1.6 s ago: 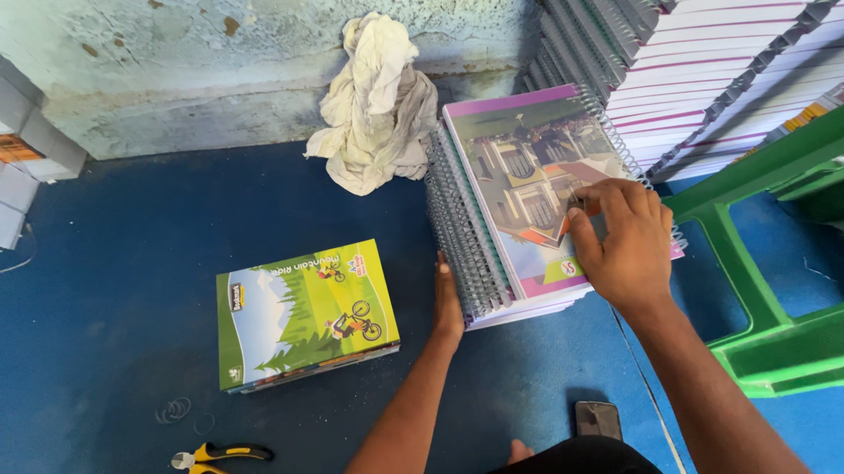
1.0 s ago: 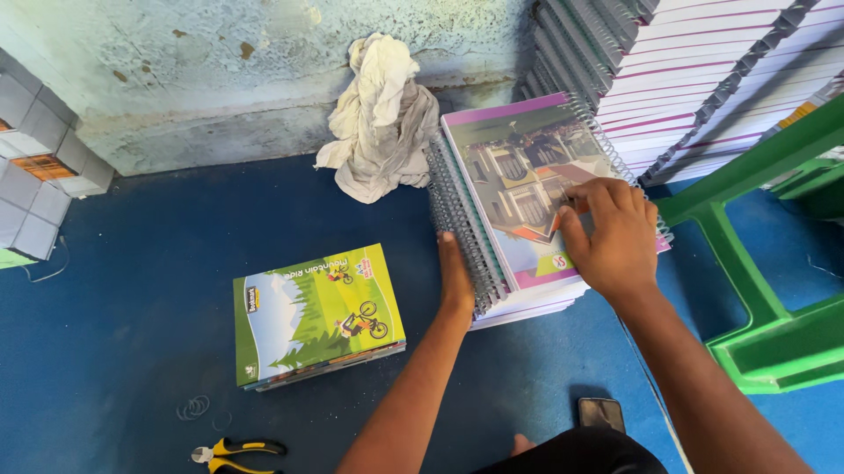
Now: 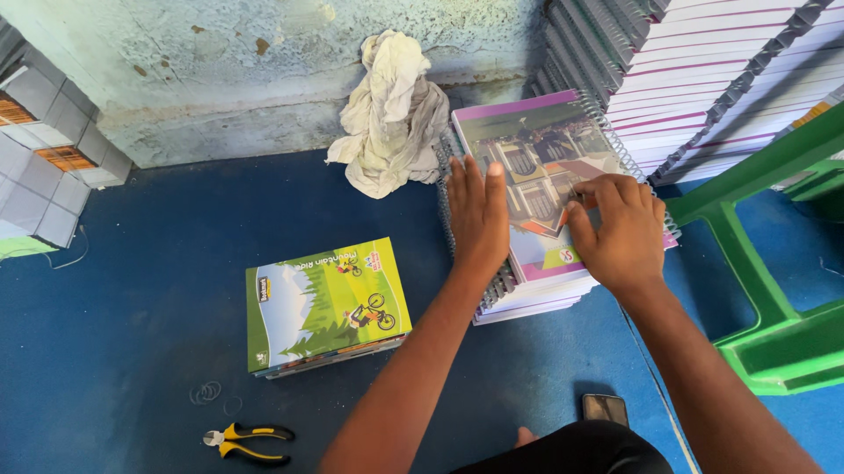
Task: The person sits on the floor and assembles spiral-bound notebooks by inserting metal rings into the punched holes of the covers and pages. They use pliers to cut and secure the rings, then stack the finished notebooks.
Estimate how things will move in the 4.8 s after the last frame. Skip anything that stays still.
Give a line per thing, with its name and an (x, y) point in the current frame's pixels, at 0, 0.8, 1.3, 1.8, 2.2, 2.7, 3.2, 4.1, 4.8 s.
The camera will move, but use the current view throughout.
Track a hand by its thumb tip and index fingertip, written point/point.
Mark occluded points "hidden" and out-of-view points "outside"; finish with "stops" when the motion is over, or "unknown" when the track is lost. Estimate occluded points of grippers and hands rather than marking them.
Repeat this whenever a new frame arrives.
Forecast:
left hand: (496, 174)/(465, 158) (442, 176)/(439, 159) (441, 214)/(441, 199) (443, 236)/(453, 232) (447, 226)/(477, 224) (447, 201)/(484, 206) (465, 169)/(476, 197) (470, 183)/(453, 201) (445, 205)/(462, 204)

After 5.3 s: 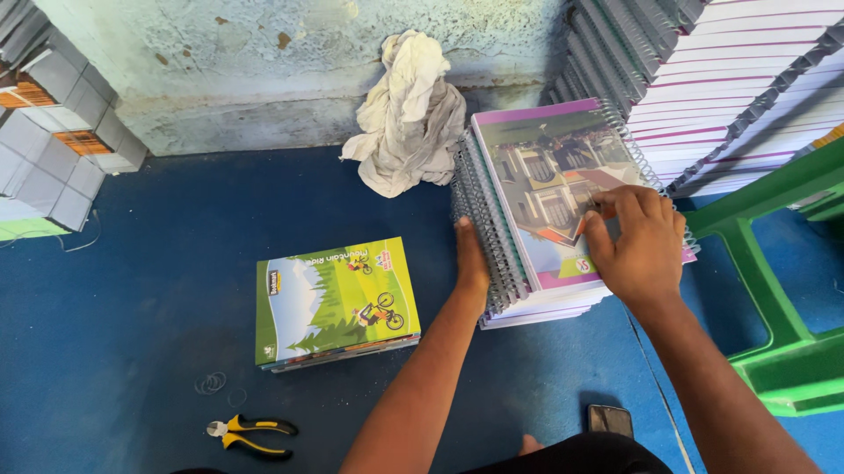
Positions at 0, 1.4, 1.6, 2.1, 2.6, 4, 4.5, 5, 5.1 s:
left hand: (459, 217)/(467, 216) (481, 236)/(483, 231) (497, 218)/(479, 206) (514, 164)/(486, 144) (510, 168)/(471, 157) (463, 226)/(467, 217) (465, 201)/(455, 172) (456, 209)/(462, 182) (456, 210)/(462, 183)
right hand: (592, 219)/(600, 201) (594, 218)/(601, 203) (594, 218)/(601, 202) (594, 219)/(601, 202) (594, 221)/(602, 205) (497, 153)/(509, 137) stops

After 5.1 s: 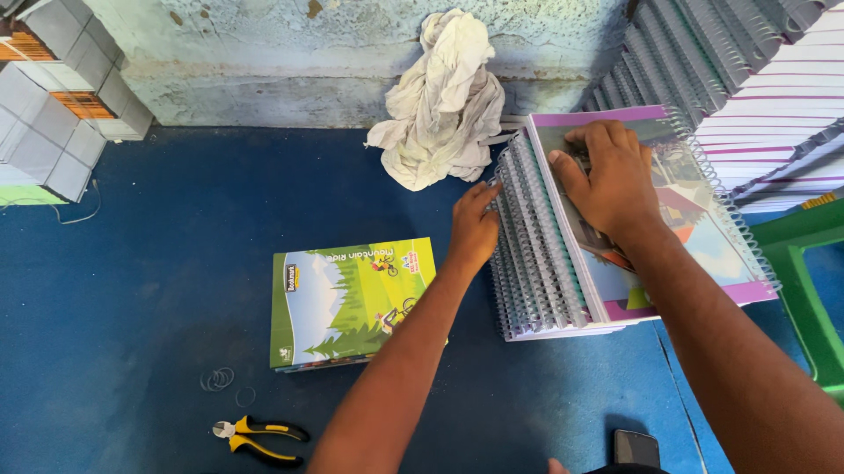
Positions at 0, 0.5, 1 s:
left hand: (489, 213)/(498, 184) (491, 227)/(499, 196) (503, 233)/(503, 201)

